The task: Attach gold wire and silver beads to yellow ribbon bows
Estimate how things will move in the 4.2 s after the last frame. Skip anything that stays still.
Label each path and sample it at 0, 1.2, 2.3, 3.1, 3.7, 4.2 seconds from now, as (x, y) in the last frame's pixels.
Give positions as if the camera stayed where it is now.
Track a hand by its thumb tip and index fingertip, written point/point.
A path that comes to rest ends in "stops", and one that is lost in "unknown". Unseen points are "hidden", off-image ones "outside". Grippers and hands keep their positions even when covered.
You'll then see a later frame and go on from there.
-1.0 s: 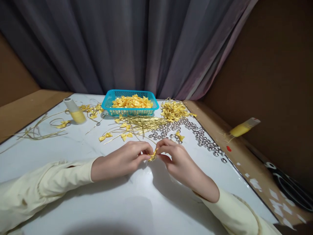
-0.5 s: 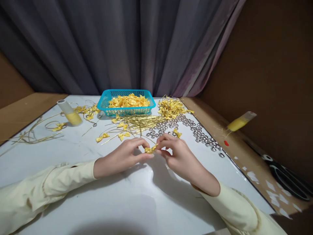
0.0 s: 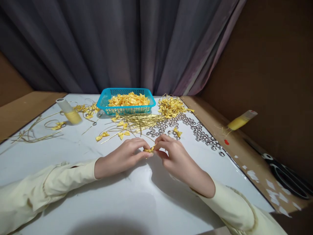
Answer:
yellow ribbon bow with silver bead: (150, 149) (150, 152) (148, 154) (145, 154) (144, 156) (145, 157)
left hand: (152, 153)/(150, 156) (151, 150)/(150, 157) (146, 153)/(147, 159) (145, 151)/(144, 158) (146, 154)/(144, 160) (145, 154)/(144, 161)
right hand: (162, 153)/(154, 157) (161, 151)/(153, 154) (149, 157)/(147, 151) (150, 153)/(148, 154) (148, 156)/(149, 158) (150, 154)/(150, 159)

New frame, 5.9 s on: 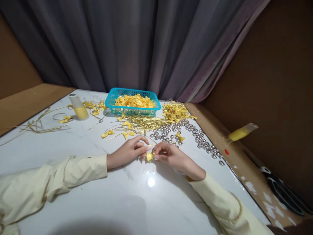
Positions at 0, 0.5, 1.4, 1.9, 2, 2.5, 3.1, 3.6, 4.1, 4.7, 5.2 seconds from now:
yellow ribbon bow with silver bead: (150, 157) (148, 150) stops
thin gold wire: (152, 150) (144, 137) (145, 142) (147, 169) (146, 170) (146, 170) (146, 171) (146, 175) (145, 175) (145, 174) (147, 177)
left hand: (151, 147)/(149, 146) (145, 135)/(142, 137) (146, 145)/(147, 151) (145, 155)/(142, 163) (144, 157)/(140, 164) (144, 160)/(139, 167) (145, 173)/(143, 182) (145, 179)/(144, 183) (144, 180)/(141, 183) (145, 180)/(144, 184) (144, 180)/(141, 181)
right hand: (155, 155)/(156, 158) (152, 152)/(150, 141) (157, 149)/(153, 155) (152, 161)/(153, 165) (152, 160)/(153, 167) (150, 163)/(151, 173) (148, 171)/(151, 181) (146, 175)/(150, 185) (150, 179)/(148, 178) (150, 179)/(150, 179) (152, 182)/(151, 182)

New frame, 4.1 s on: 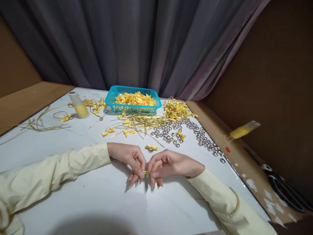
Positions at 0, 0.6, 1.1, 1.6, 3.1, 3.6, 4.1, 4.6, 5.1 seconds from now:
right hand: (152, 177)/(149, 176) (151, 176)/(151, 177) (154, 180)/(152, 179) (152, 182)/(151, 181) (147, 179)/(149, 182) (147, 179)/(151, 182) (148, 178)/(150, 180) (148, 181)/(150, 184) (147, 181)/(149, 184)

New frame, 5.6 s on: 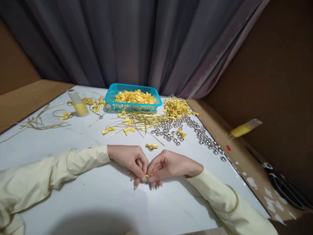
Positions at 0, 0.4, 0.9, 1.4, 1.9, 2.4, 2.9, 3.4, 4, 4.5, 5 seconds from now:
left hand: (148, 182)/(142, 180) (148, 180)/(145, 179) (147, 181)/(147, 180) (147, 180)/(146, 181) (146, 181)/(146, 182) (146, 182)/(148, 182) (148, 181)/(147, 183) (148, 182)/(147, 182) (150, 182)/(142, 183) (148, 182)/(144, 187) (145, 184)/(144, 188)

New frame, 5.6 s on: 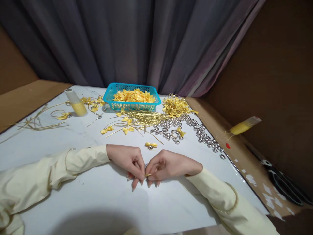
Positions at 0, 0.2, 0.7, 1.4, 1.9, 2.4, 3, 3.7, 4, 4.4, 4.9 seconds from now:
yellow ribbon bow with silver bead: (151, 145) (151, 145) (151, 145) (151, 145) (151, 145) (151, 145) (151, 145) (151, 145) (153, 148) (154, 151) (156, 150)
thin gold wire: (148, 175) (147, 175) (146, 176) (147, 176) (147, 175) (146, 175) (153, 158) (157, 147) (156, 143) (156, 148) (158, 147)
left hand: (147, 181)/(143, 188) (147, 181)/(144, 187) (146, 181)/(146, 188) (147, 182)/(147, 187) (147, 181)/(146, 186) (147, 179)/(146, 185) (155, 158)/(153, 165) (153, 148)/(150, 146) (153, 147)/(150, 151) (153, 151)/(156, 153) (153, 153)/(163, 149)
right hand: (148, 181)/(146, 181) (150, 180)/(145, 180) (149, 178)/(146, 182) (148, 178)/(147, 182) (148, 177)/(148, 182) (149, 177)/(147, 181) (155, 155)/(152, 161) (163, 147)/(161, 152) (162, 150)/(157, 156) (164, 149)/(155, 155) (163, 148)/(156, 152)

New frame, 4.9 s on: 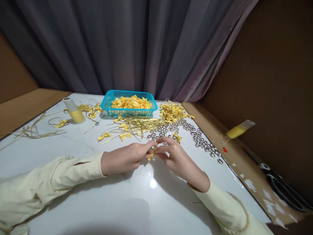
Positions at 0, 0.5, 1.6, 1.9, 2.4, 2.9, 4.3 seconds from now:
yellow ribbon bow with silver bead: (152, 155) (155, 154) (153, 158) (153, 155) (154, 148) stops
left hand: (148, 158)/(158, 154) (155, 156)/(159, 149) (154, 154)/(157, 157) (153, 152)/(157, 153) (156, 153)/(156, 144) (159, 147)/(156, 147) (157, 150)/(154, 149)
right hand: (158, 153)/(151, 158) (161, 153)/(159, 158) (163, 157)/(158, 162) (163, 155)/(157, 159) (162, 148)/(158, 152) (159, 147)/(159, 152) (165, 151)/(158, 154)

